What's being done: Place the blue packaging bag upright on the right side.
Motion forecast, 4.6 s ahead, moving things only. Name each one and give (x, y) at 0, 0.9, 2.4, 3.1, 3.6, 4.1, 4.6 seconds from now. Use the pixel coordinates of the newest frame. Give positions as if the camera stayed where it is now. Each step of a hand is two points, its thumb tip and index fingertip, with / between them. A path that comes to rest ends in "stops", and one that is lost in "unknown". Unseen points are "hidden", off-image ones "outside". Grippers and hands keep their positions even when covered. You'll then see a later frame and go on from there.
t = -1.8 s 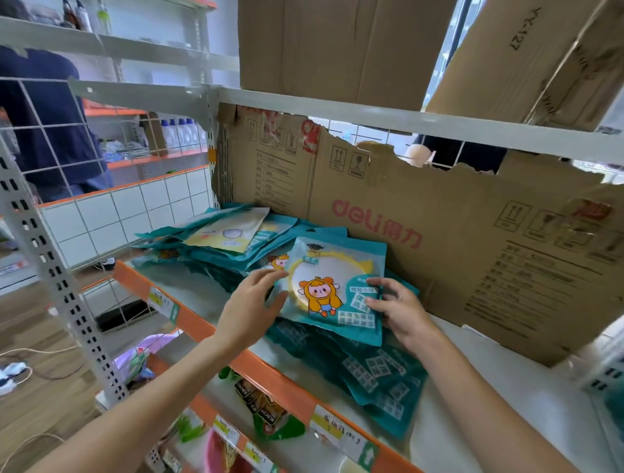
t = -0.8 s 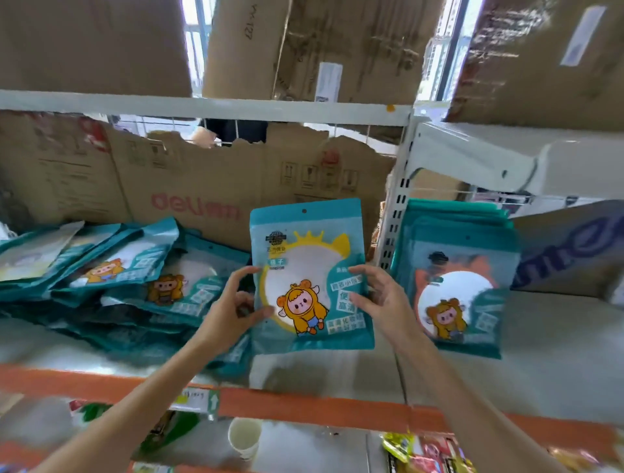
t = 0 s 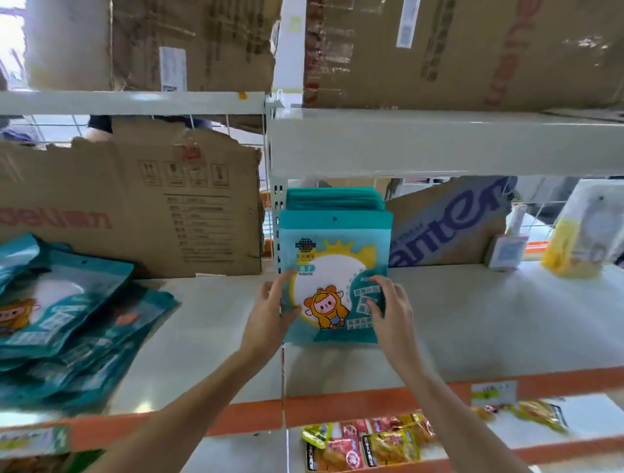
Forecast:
teal bag with yellow-rimmed mirror: (333, 278) (334, 278) (348, 292) (348, 292) (348, 292) (348, 292) hidden
teal bag with round mirror: (59, 297) (59, 297) (59, 297) (55, 309) (123, 305) (238, 282) (335, 284)
left hand: (298, 305)/(293, 267) (308, 308)/(300, 270) outside/(9, 324) (23, 368)/(42, 342) (49, 352)/(41, 320) (196, 321)/(188, 292) (296, 318)/(294, 294)
right hand: (371, 302)/(369, 283) (370, 311)/(374, 279) (81, 317)/(97, 288) (80, 320)/(93, 295) (162, 309)/(162, 285) (277, 297)/(277, 273) (372, 306)/(375, 283)

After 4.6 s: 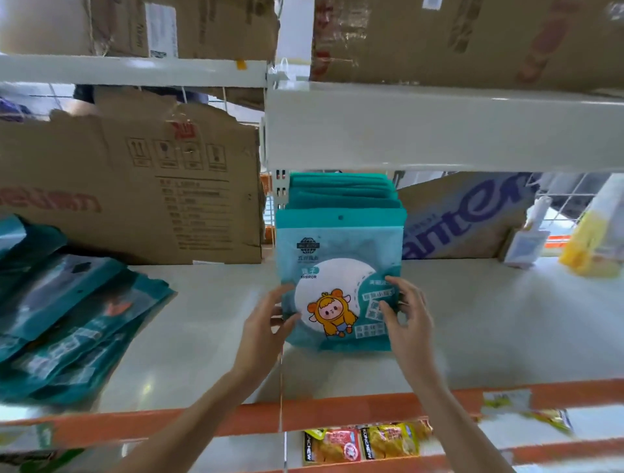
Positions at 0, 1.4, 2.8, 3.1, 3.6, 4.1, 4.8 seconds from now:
teal bag with round mirror: (340, 280) (347, 277) (308, 299) stops
teal bag with dark-rimmed mirror: (57, 290) (57, 290) (57, 290) (47, 293) (57, 292) (135, 333) (160, 338)
left hand: (297, 316)/(296, 291) (324, 324)/(329, 291) outside outside/(16, 309) outside/(22, 315) (117, 304)/(143, 276) (138, 314)/(153, 290)
right hand: (380, 305)/(384, 282) (351, 328)/(357, 283) (82, 304)/(92, 282) (62, 302)/(66, 284) (101, 309)/(96, 293) (202, 320)/(177, 313) (236, 294)/(213, 291)

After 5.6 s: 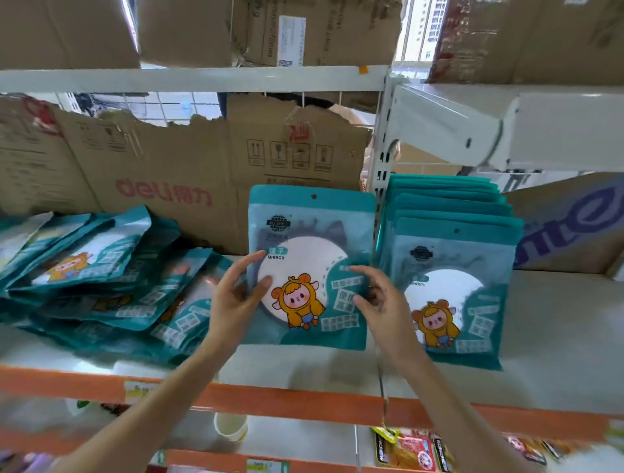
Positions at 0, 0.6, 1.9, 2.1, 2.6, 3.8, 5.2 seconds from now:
teal bag with dark-rimmed mirror: (307, 268) (453, 303) (455, 294) (457, 295) (462, 294) hidden hidden
teal bag with orange-rimmed mirror: (151, 291) (151, 291) (151, 291) (151, 291) (151, 291) (161, 295) (398, 278)
left hand: (272, 279)/(269, 255) (404, 324)/(408, 283) (408, 348)/(409, 297) (405, 348)/(408, 298) (298, 317)/(295, 280) (126, 314)/(149, 314) (348, 318)/(350, 275)
right hand: (352, 297)/(348, 271) (481, 346)/(488, 311) (474, 338)/(492, 303) (468, 337)/(482, 303) (375, 321)/(372, 299) (160, 299)/(168, 277) (438, 317)/(453, 288)

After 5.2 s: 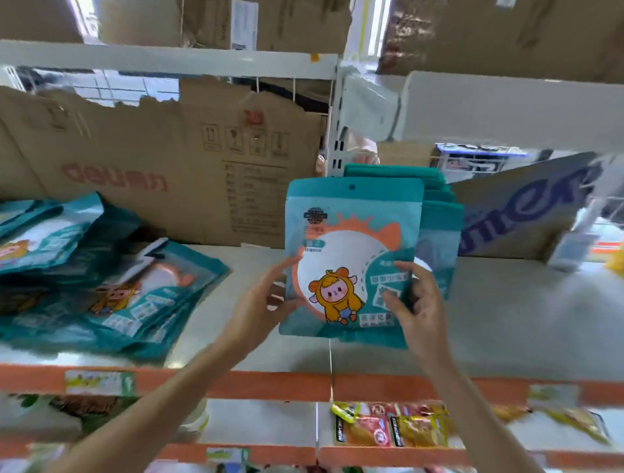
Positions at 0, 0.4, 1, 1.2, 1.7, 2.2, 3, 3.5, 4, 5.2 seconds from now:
teal bag with orange-rimmed mirror: (351, 261) (399, 277) (400, 280) (402, 280) (396, 285) stops
teal bag with orange-rimmed mirror: (148, 291) (148, 291) (148, 291) (148, 291) (148, 291) (148, 291) (135, 286) (166, 260) (238, 261) (585, 314)
left hand: (300, 300)/(300, 256) (360, 314)/(356, 272) (364, 321)/(353, 277) (358, 320)/(354, 281) (243, 310)/(245, 282) (127, 318)/(128, 294) (103, 325)/(125, 310) (127, 305)/(148, 284) (196, 285)/(200, 254) (499, 350)/(528, 311)
right hand: (381, 294)/(393, 266) (432, 315)/(437, 284) (430, 318)/(437, 284) (429, 321)/(441, 288) (334, 303)/(332, 283) (186, 316)/(193, 296) (147, 303)/(150, 289) (203, 269)/(207, 252) (280, 288)/(284, 266) (616, 349)/outside

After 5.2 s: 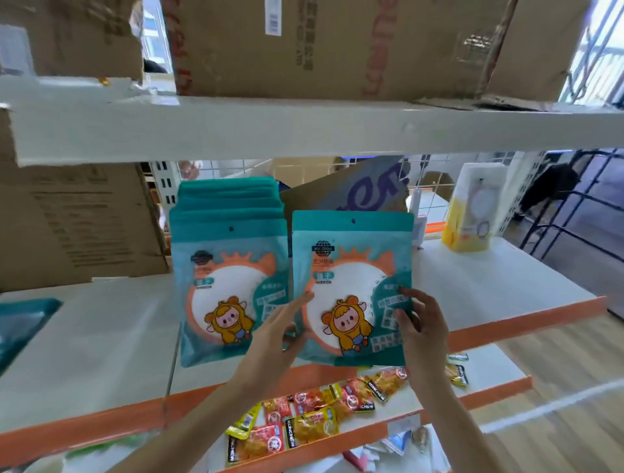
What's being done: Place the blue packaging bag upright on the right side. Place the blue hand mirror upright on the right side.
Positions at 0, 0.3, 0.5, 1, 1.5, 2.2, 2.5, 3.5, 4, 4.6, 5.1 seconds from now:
teal bag with orange-rimmed mirror: (352, 286) (362, 263) (361, 248) (345, 227) (337, 217) stops
left hand: (308, 332)/(314, 293) (329, 305)/(332, 267) (331, 286)/(333, 252) (330, 256)/(317, 236) (330, 243)/(318, 222) (319, 253)/(312, 225) (319, 257)/(312, 227) (87, 367)/(84, 333) outside outside outside
right hand: (396, 309)/(401, 294) (401, 290)/(404, 268) (393, 277)/(397, 254) (373, 249)/(372, 229) (364, 241)/(364, 224) (362, 248)/(361, 223) (367, 249)/(361, 225) (174, 328)/(154, 298) outside outside outside

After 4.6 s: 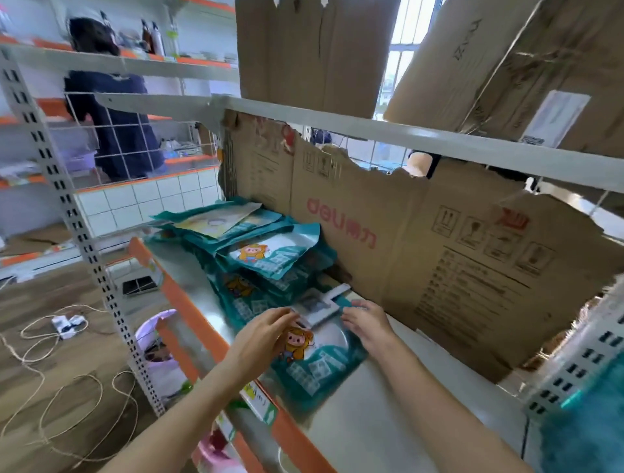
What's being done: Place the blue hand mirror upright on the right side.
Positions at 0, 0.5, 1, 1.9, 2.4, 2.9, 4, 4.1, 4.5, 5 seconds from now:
square pale blue hand mirror: (315, 307) (313, 304) (312, 304) (341, 377) outside outside outside outside outside outside
left hand: (285, 340)/(296, 317) (283, 346)/(298, 331) (293, 343)/(303, 337) (317, 395)/(313, 358) outside outside outside outside outside outside
right hand: (342, 313)/(347, 304) (334, 308)/(335, 308) (330, 311)/(334, 302) (372, 397)/(384, 350) outside unknown

